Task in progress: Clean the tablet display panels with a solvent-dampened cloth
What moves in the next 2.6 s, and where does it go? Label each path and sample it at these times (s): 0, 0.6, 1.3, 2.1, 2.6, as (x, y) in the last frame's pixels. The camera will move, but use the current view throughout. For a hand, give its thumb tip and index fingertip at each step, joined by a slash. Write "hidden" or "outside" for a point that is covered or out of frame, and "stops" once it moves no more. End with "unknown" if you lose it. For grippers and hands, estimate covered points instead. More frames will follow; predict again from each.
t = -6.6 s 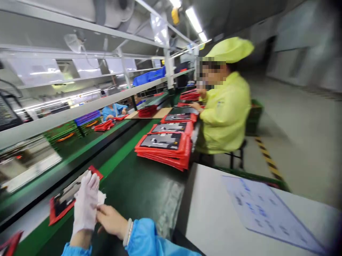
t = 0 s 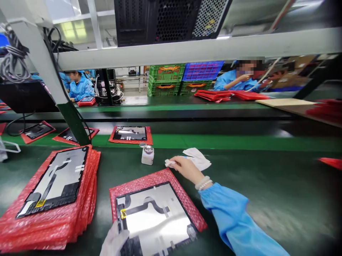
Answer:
small white wiping cloth: (170, 164) (148, 147) stops
left hand: (125, 228)/(126, 224) (125, 227)/(125, 214) (126, 227)/(130, 208) (126, 227)/(129, 207) (127, 228)/(130, 204)
right hand: (171, 161)/(168, 161) (151, 149)/(149, 151) (152, 151)/(148, 151) (146, 149)/(146, 152) (147, 149)/(146, 151)

